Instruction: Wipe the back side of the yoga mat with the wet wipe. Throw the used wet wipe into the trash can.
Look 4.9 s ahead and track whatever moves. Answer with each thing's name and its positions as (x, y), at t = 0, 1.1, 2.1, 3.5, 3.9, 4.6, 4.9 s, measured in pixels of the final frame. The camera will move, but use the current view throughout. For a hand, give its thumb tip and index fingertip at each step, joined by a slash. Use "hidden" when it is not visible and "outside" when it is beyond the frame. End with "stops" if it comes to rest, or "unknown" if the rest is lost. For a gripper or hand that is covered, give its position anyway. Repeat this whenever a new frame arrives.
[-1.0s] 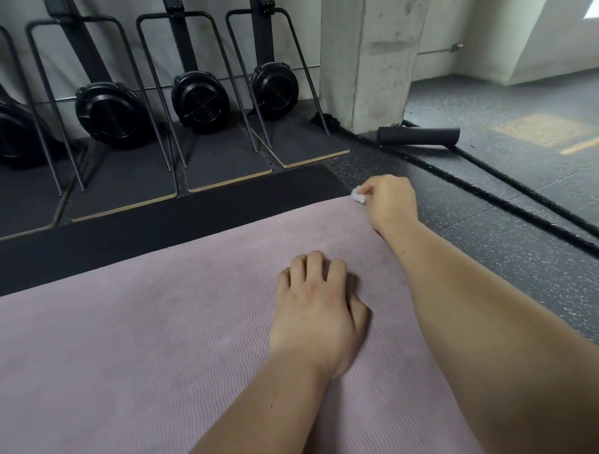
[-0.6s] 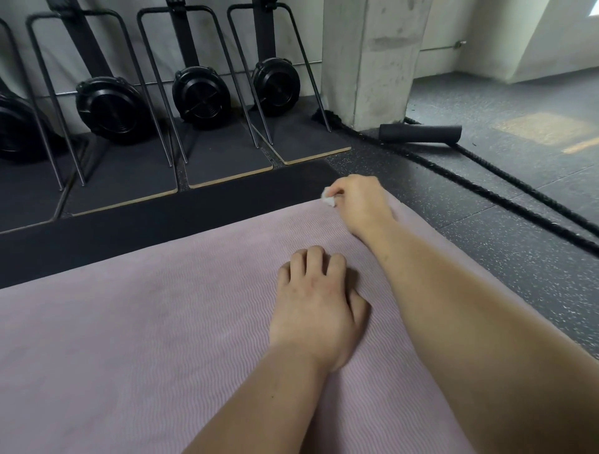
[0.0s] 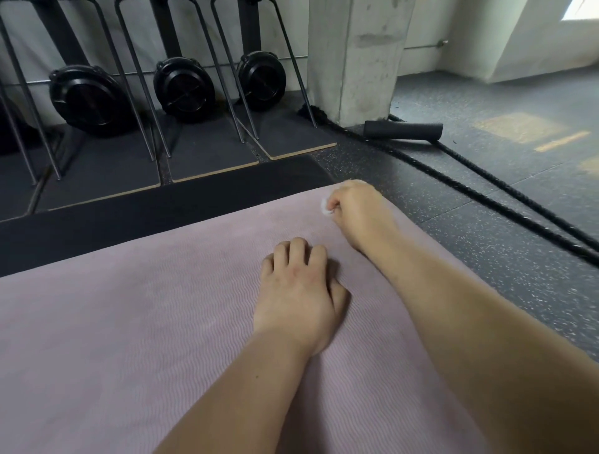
left hand: (332, 277)/(318, 269) (335, 306)/(318, 295) unknown
right hand: (342, 211)/(331, 212) (363, 323)/(350, 325) unknown

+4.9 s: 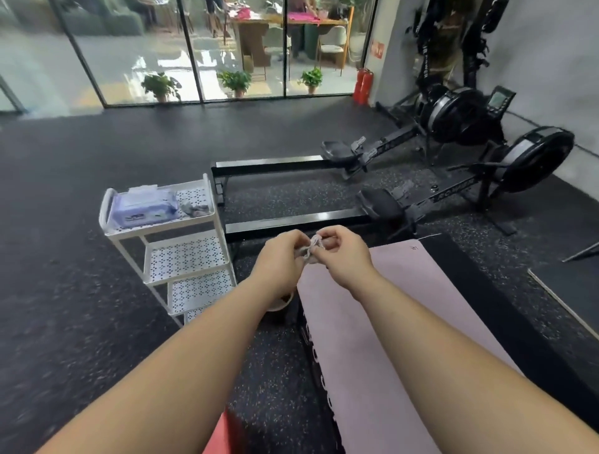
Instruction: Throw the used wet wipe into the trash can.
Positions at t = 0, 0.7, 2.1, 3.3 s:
crumpled white wet wipe: (313, 248) (243, 200) (201, 186) (266, 262)
left hand: (306, 256)/(309, 245) (233, 195)/(237, 190) (196, 185)/(197, 186) (256, 260)/(255, 258)
right hand: (312, 248)/(317, 236) (245, 197)/(250, 193) (205, 187)/(198, 177) (274, 259)/(275, 259)

